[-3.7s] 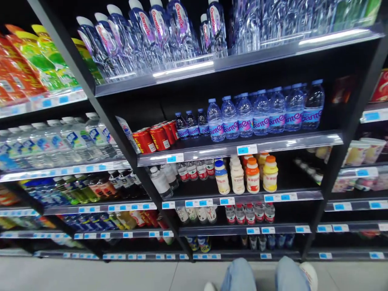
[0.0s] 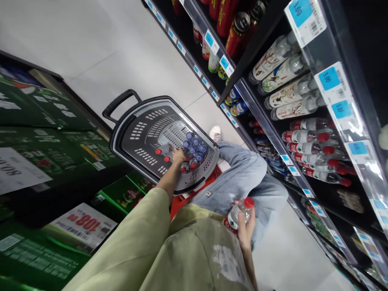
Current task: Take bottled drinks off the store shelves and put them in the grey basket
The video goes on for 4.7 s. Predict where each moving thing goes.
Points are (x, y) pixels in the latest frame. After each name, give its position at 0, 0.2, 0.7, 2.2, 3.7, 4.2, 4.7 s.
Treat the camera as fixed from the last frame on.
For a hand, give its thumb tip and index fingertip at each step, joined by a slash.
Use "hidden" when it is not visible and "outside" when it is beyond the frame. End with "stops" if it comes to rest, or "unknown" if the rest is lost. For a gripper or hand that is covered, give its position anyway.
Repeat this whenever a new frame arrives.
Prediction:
red-capped water bottle: (239, 215) (231, 211) (232, 216) (170, 145) hidden hidden hidden
left hand: (186, 156)/(183, 151) (192, 155)/(193, 151) (239, 224)/(238, 213) (170, 148)/(167, 142) (186, 164)/(187, 162) (201, 184)/(205, 182) unknown
right hand: (234, 212)/(239, 203) (220, 212)/(232, 201) (224, 211)/(233, 201) (219, 196)/(219, 189) (219, 196)/(218, 189) (224, 201)/(224, 198) (229, 208)/(226, 205)

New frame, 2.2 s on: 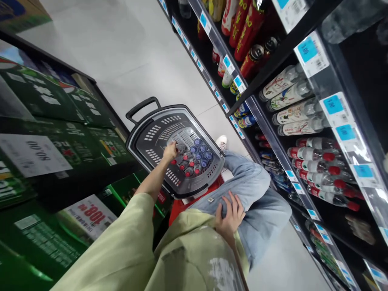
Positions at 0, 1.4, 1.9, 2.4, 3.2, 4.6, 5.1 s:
blue-topped milk drink bottle: outside outside outside outside outside (342, 164) (160, 148)
left hand: (179, 151)/(177, 146) (192, 169)/(193, 167) (204, 191)/(208, 189) unknown
right hand: (222, 204)/(222, 197) (222, 204)/(222, 197) (226, 210)/(227, 206) (231, 217)/(228, 214) (256, 216)/(252, 211) (245, 232)/(244, 222) (242, 225)/(239, 220)

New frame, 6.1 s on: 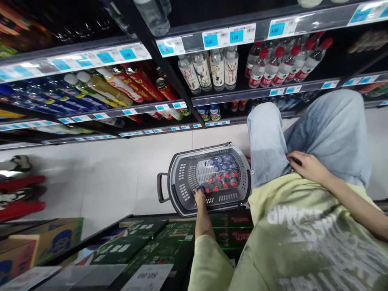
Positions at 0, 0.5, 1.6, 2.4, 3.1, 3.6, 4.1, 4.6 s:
white milk drink bottle: outside outside outside outside (296, 123) (291, 128) (257, 136) (193, 176)
left hand: (202, 192)/(203, 191) (201, 197)/(200, 197) outside outside (335, 83)/(324, 90) (306, 92)/(297, 102) (243, 123)/(238, 129) (190, 175)/(187, 177)
right hand: (289, 160)/(285, 160) (287, 161)/(277, 158) (289, 153)/(280, 155) (287, 150)/(282, 151) (312, 137)/(306, 131) (321, 128)/(303, 139) (294, 148)/(284, 142) (276, 170)/(272, 162)

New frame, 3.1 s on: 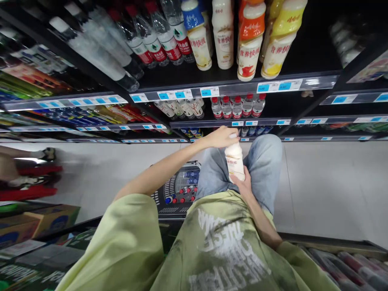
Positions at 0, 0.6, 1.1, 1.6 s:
white milk drink bottle: (234, 158) (231, 162) (204, 165) (166, 188)
left hand: (238, 139)/(235, 141) (221, 142)/(220, 147) (174, 159)/(173, 162) (157, 187)/(155, 189)
right hand: (231, 175)/(237, 167) (241, 168)/(229, 174) (219, 181)/(221, 173) (206, 197)/(203, 190)

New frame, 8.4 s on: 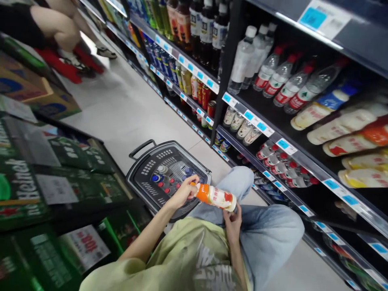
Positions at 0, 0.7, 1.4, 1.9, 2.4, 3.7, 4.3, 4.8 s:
orange-topped milk drink bottle: (213, 196) (167, 170) (170, 165) (168, 164) hidden (171, 165) stops
yellow milk drink bottle: (366, 178) (366, 178) (366, 178) (366, 178) (366, 178) (366, 178) outside (341, 193)
left hand: (193, 193)/(195, 184) (166, 168)/(162, 167) (171, 162)/(169, 162) (170, 162)/(170, 160) unknown
right hand: (225, 209)/(234, 200) (211, 201)/(212, 196) (208, 200)/(208, 195) stops

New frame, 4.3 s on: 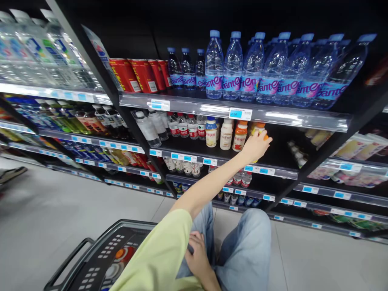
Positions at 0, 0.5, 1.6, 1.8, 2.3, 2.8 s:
yellow milk drink bottle: (259, 142) (241, 176) (192, 242) (193, 244) (194, 250) (188, 255)
left hand: (267, 145)/(268, 141) (250, 176)/(244, 175) (171, 233)/(171, 237) (175, 242)/(176, 239) (173, 271)/(176, 259) (161, 280)/(164, 265)
right hand: (182, 248)/(179, 247) (208, 229)/(204, 228) (203, 241)/(205, 226) (207, 233)/(205, 229) (209, 233)/(207, 232) (205, 238)/(206, 234)

